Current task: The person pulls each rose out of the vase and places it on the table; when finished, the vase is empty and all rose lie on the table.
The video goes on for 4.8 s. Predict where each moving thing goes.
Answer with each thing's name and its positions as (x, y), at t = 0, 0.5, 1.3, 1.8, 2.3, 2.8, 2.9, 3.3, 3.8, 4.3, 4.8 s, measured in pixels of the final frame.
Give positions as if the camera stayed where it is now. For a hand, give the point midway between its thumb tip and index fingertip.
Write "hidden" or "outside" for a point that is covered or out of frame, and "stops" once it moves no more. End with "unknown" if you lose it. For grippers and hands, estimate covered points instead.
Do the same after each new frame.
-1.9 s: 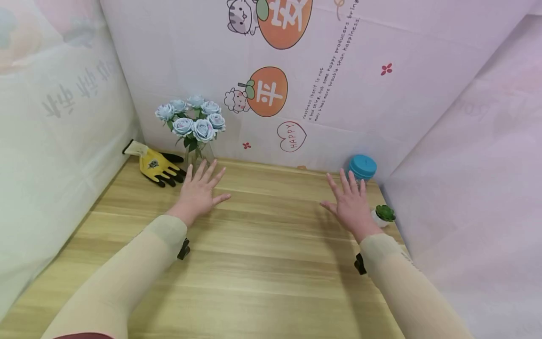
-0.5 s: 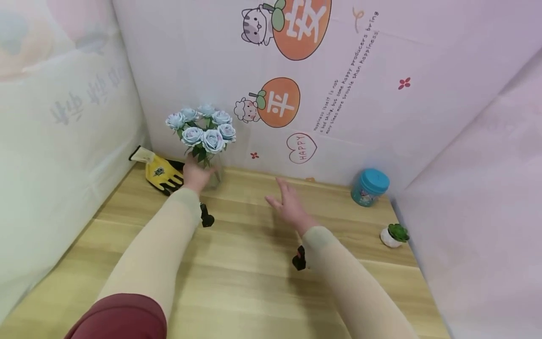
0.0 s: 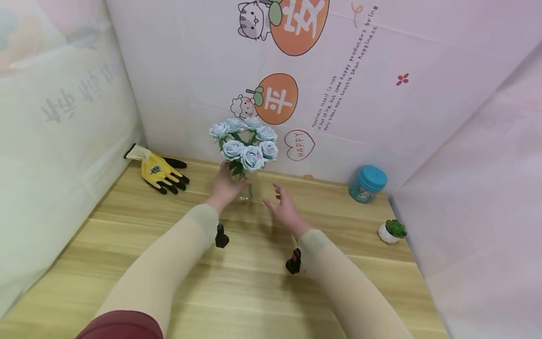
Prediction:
clear glass vase: (243, 186) (264, 199) stops
pale blue rose: (268, 152) (294, 169) (320, 153) (401, 149) (370, 218) (371, 223) stops
pale blue rose: (266, 136) (293, 150) (295, 159) (295, 159) (295, 159) (295, 159) (295, 159) (295, 159) (291, 165) (314, 155) (383, 151)
pale blue rose: (252, 160) (277, 176) stops
pale blue rose: (233, 151) (257, 165) stops
pale blue rose: (220, 132) (245, 144) stops
pale blue rose: (235, 126) (262, 139) stops
pale blue rose: (253, 124) (281, 138) stops
left hand: (245, 168) (268, 181) stops
right hand: (274, 189) (288, 180) (308, 157) (383, 146) (375, 216) unknown

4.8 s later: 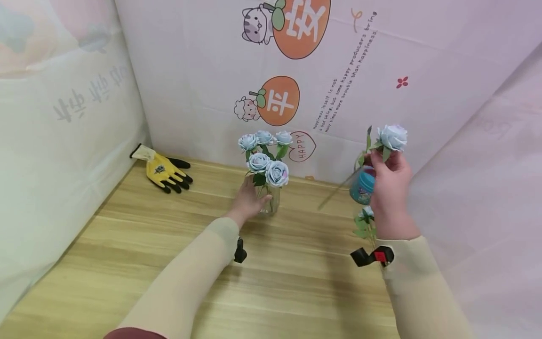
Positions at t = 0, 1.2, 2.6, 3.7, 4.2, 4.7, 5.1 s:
pale blue rose: (381, 150) (345, 219) (339, 216) stops
pale blue rose: (277, 175) (277, 175) (272, 177) (340, 135) (333, 166) (325, 204) (321, 211)
right hand: (376, 150) (354, 223) (278, 180) (344, 134) (339, 170) (333, 205) (331, 215)

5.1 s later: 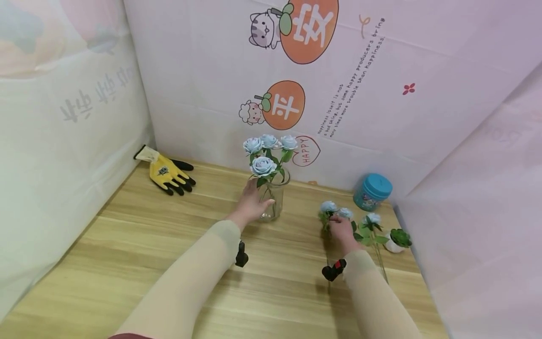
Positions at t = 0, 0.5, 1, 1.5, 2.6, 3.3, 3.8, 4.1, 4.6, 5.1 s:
pale blue rose: (328, 218) (317, 210) stops
pale blue rose: (264, 169) (264, 169) (264, 169) (268, 169) (319, 168) (298, 212) (305, 214) stops
right hand: (335, 220) (327, 206) (283, 182) (274, 173) (320, 174) (304, 215) (312, 216) (312, 208) (295, 179) (278, 186)

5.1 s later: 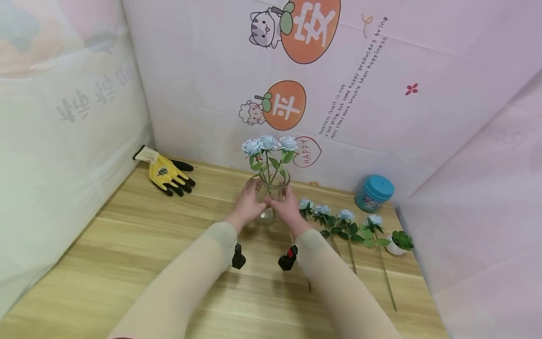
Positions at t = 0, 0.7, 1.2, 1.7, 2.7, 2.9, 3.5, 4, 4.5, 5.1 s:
pale blue rose: (253, 153) (255, 153) (269, 147) (229, 110) (201, 200) stops
pale blue rose: (268, 148) (268, 148) (268, 148) (268, 148) (268, 148) (268, 148) (268, 148) (265, 156) (262, 135) (232, 116)
left hand: (273, 191) (267, 167) (278, 154) (240, 120) (202, 202) (200, 196) (266, 168) (275, 169) (271, 142) (240, 129)

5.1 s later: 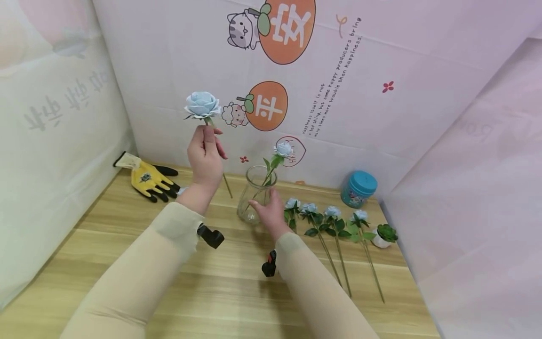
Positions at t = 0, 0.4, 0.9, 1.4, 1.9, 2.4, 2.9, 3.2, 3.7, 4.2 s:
pale blue rose: (206, 117) (200, 158) (212, 201) stops
pale blue rose: (280, 154) (280, 154) (280, 154) (280, 154) (280, 154) (281, 158) (291, 152) (283, 124) (228, 148) hidden
left hand: (220, 130) (209, 165) (213, 208) (212, 210) (250, 176) (280, 168) (288, 163) (286, 138) (237, 163) unknown

